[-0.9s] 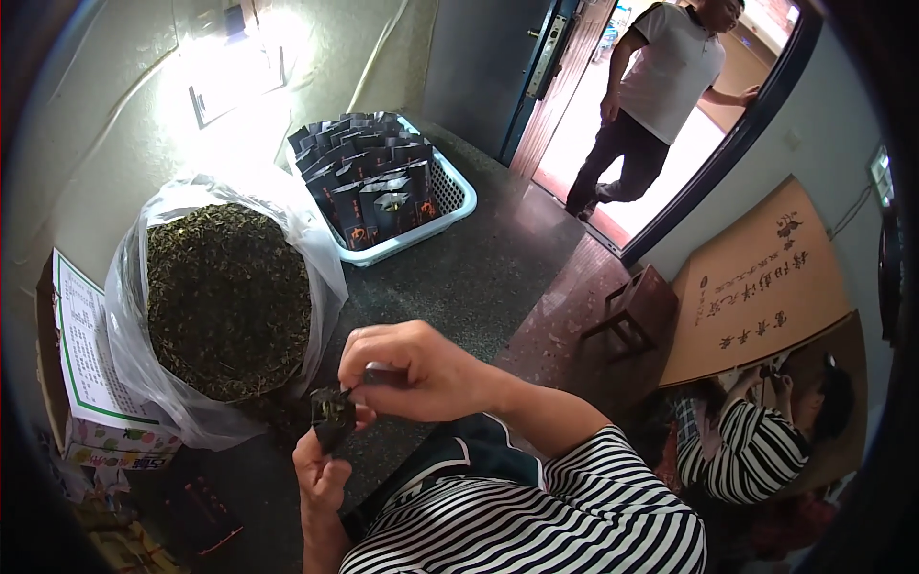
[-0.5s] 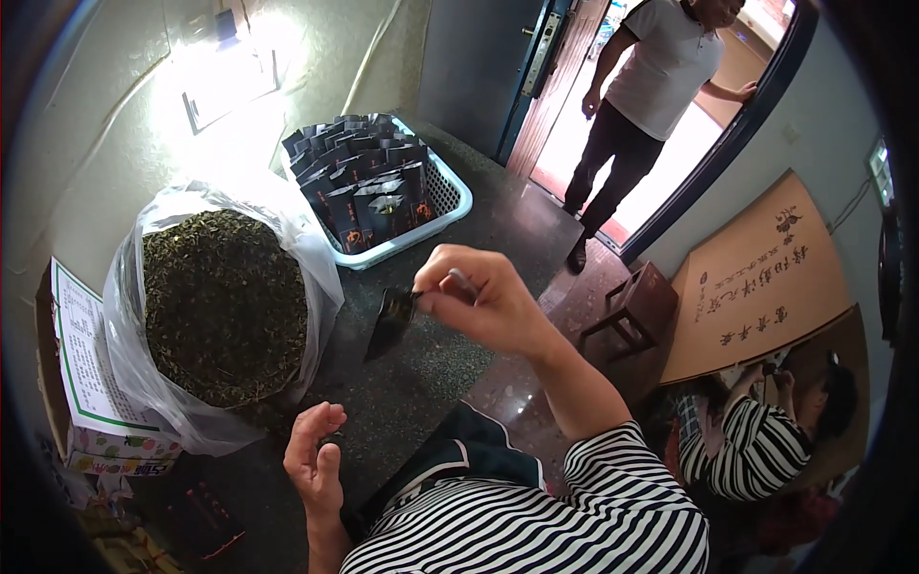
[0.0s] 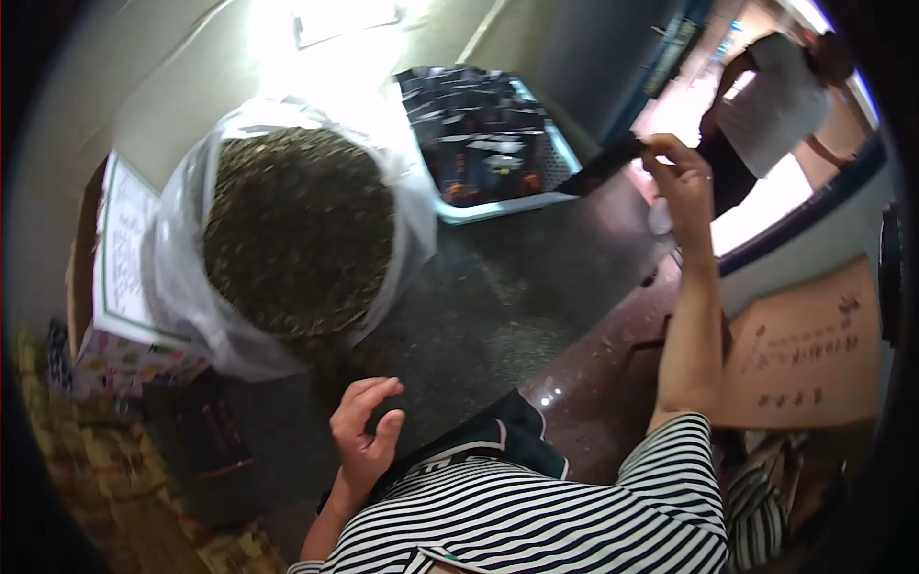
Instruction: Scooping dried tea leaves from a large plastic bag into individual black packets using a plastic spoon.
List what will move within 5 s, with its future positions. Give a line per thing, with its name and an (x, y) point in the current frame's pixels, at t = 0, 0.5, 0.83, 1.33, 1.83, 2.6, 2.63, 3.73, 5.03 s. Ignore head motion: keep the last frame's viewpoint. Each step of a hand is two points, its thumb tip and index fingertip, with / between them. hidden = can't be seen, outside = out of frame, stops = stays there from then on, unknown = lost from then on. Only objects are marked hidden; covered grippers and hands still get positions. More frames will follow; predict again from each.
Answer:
filled black tea packet: (600, 166) (566, 154) (538, 165) (523, 170) hidden hidden hidden hidden hidden
clear plastic spoon: (662, 210) (622, 177) (617, 190) (609, 212) (598, 238) (473, 338) (474, 341) (460, 356) (393, 381)
black packet with orange print: hidden hidden hidden hidden hidden (206, 421) (210, 422) (261, 458) (242, 456)
black packet with orange print: hidden hidden hidden hidden hidden hidden hidden (305, 469) (345, 405)
left hand: (402, 409)/(395, 383) (399, 432)/(389, 414) (395, 428)/(384, 409) (398, 425)/(390, 410) (319, 423)/(308, 411) (243, 427)/(212, 418) (246, 428)/(215, 418) (308, 499)/(288, 466) (353, 417)/(330, 424)
right hand: (645, 155)/(640, 144) (598, 133)/(590, 134) (565, 150)/(560, 152) (555, 151)/(554, 153) (613, 165)/(592, 192) (473, 267)/(457, 302) (473, 270)/(458, 304) (456, 282)/(439, 319) (367, 434)/(361, 408)

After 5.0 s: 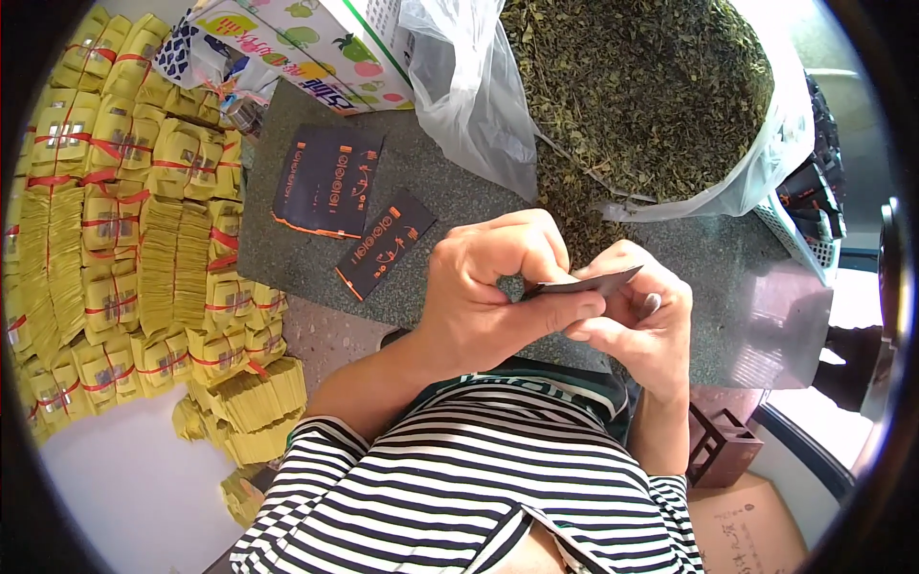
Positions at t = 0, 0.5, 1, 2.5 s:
clear plastic spoon: (649, 304) (644, 308) hidden (614, 321)
black packet with orange print: (582, 284) (583, 288) (600, 283) (526, 287)
left hand: (588, 310)/(560, 298) (556, 300)/(569, 286) (576, 310)/(554, 306) (574, 289)/(560, 283)
right hand: (568, 330)/(584, 296) (577, 314)/(571, 299) (599, 286)/(590, 275) (542, 348)/(547, 303)

